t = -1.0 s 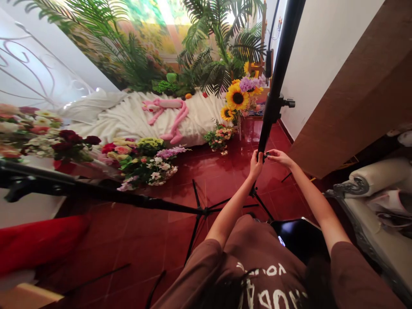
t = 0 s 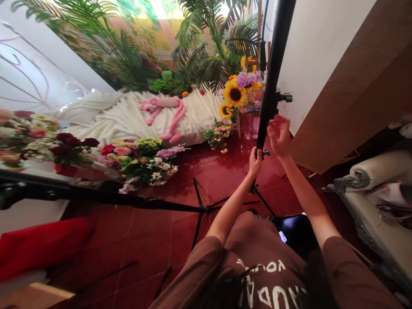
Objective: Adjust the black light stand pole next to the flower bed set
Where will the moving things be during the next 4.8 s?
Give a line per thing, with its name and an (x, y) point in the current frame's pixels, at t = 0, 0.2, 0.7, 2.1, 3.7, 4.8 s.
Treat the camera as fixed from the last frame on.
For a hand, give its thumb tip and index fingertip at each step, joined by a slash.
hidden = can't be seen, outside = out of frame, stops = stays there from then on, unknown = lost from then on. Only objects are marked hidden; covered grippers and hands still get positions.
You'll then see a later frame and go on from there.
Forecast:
black light stand with lamp head: (265, 120) (265, 122) (264, 124) (264, 124) (264, 132) (262, 144)
left hand: (260, 150)/(262, 152) (260, 150)/(262, 152) (265, 157)/(260, 151) (265, 157)/(260, 152) (264, 158)/(259, 152) (138, 219)/(149, 217)
right hand: (269, 128)/(272, 117) (263, 98)/(260, 100) (254, 131)/(256, 135) (267, 147)/(267, 146) (271, 152)/(266, 151) (225, 190)/(223, 193)

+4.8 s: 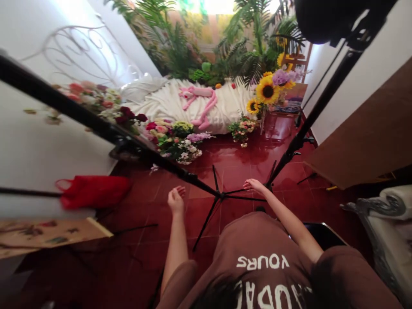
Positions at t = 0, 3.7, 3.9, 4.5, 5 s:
black tripod light stand: (154, 158) (166, 153) (165, 154) (168, 153) (167, 157)
left hand: (178, 187)/(184, 188) (165, 174)/(184, 173) (164, 175)/(184, 172) (163, 175)/(183, 172) (172, 178)/(182, 173)
right hand: (248, 181)/(246, 183) (194, 175)/(192, 177) (188, 174)/(194, 178) (192, 174)/(192, 179) (194, 178)/(201, 191)

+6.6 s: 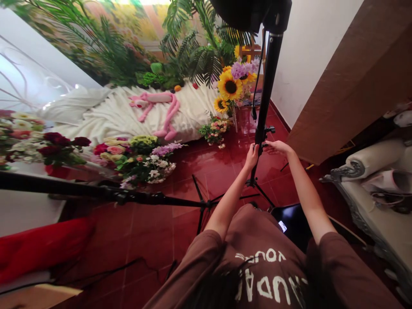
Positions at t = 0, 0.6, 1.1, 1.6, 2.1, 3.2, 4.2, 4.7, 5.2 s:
black light stand with lamp head: (261, 118) (262, 114) (263, 113) (265, 101) (263, 114) (263, 117) (263, 116) (254, 145) (254, 145)
left hand: (257, 144)/(259, 146) (257, 144)/(259, 145) (258, 142)/(258, 141) (263, 108)/(267, 107) (261, 128)/(262, 127) (261, 129)/(264, 128) (260, 142)/(260, 136) (239, 192)/(241, 193) (134, 209)/(140, 204)
right hand: (265, 141)/(264, 146) (266, 147)/(265, 143) (270, 143)/(266, 145) (268, 147)/(267, 144) (269, 147)/(265, 141) (264, 142)/(267, 147) (271, 135)/(264, 145) unknown

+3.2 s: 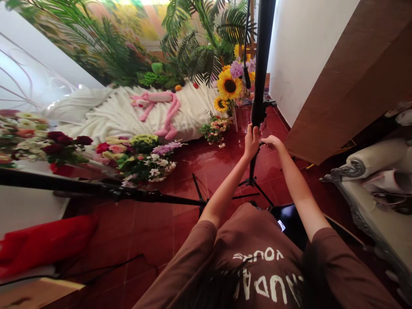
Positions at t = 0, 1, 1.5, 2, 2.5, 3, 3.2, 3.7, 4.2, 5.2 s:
black light stand with lamp head: (257, 115) (258, 115) (249, 144) stops
black tripod light stand: (118, 193) (118, 193) (118, 193) (118, 193) (93, 187) (88, 188) (84, 188) (56, 188) (16, 185) hidden
left hand: (256, 127)/(259, 127) (256, 140)/(256, 135) (236, 191)/(238, 192) (130, 206)/(136, 202) (125, 200)/(129, 193) (132, 196)/(133, 193) (131, 196)/(133, 193) (91, 194)/(106, 189) (25, 192)/(56, 180) unknown
right hand: (261, 141)/(264, 146) (267, 134)/(261, 144) unknown

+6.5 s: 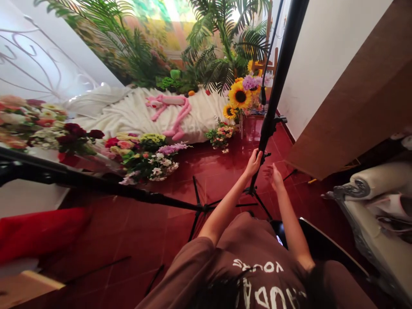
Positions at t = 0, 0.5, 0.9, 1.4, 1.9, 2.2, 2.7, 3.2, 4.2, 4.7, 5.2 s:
black light stand with lamp head: (269, 123) (268, 123) (268, 122) (269, 123) (270, 122) (268, 127) (267, 130) (265, 131) (268, 133) (226, 175) (226, 175)
left hand: (262, 152)/(264, 152) (262, 151)/(263, 152) (261, 151)/(263, 151) (261, 151)/(263, 152) (261, 152)/(262, 150) (269, 158)/(261, 147) (266, 158)/(263, 149) (266, 158)/(263, 150) (263, 162)/(260, 151) (214, 196)/(214, 198) (123, 198)/(139, 190)
right hand: (272, 163)/(268, 167) (266, 149)/(270, 157) (267, 154)/(267, 155) (271, 152)/(271, 156) (257, 122)/(258, 122) (256, 140)/(257, 137) (262, 158)/(262, 147) (269, 149)/(267, 148) (267, 151)/(263, 154) (262, 173)/(260, 177) (219, 202)/(220, 206)

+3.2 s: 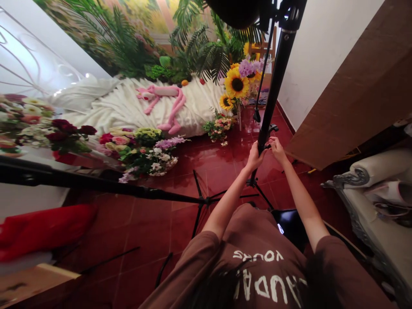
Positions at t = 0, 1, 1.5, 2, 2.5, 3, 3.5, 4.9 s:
black light stand with lamp head: (267, 120) (270, 123) (226, 170) stops
black tripod light stand: (116, 187) (116, 187) (116, 187) (116, 187) outside outside outside (10, 215)
left hand: (267, 150)/(263, 141) (264, 154)/(260, 143) (215, 189)/(215, 191) (119, 196)/(136, 187) (117, 194)/(136, 188) (115, 194)/(135, 189) (119, 193)/(136, 188) (142, 185)/(138, 183)
right hand: (270, 140)/(268, 139) (267, 142)/(263, 145) (263, 165)/(260, 169) (220, 195)/(222, 199) (153, 193)/(157, 206) (143, 196)/(159, 195) (40, 194)/(42, 166) (110, 205)/(111, 192)

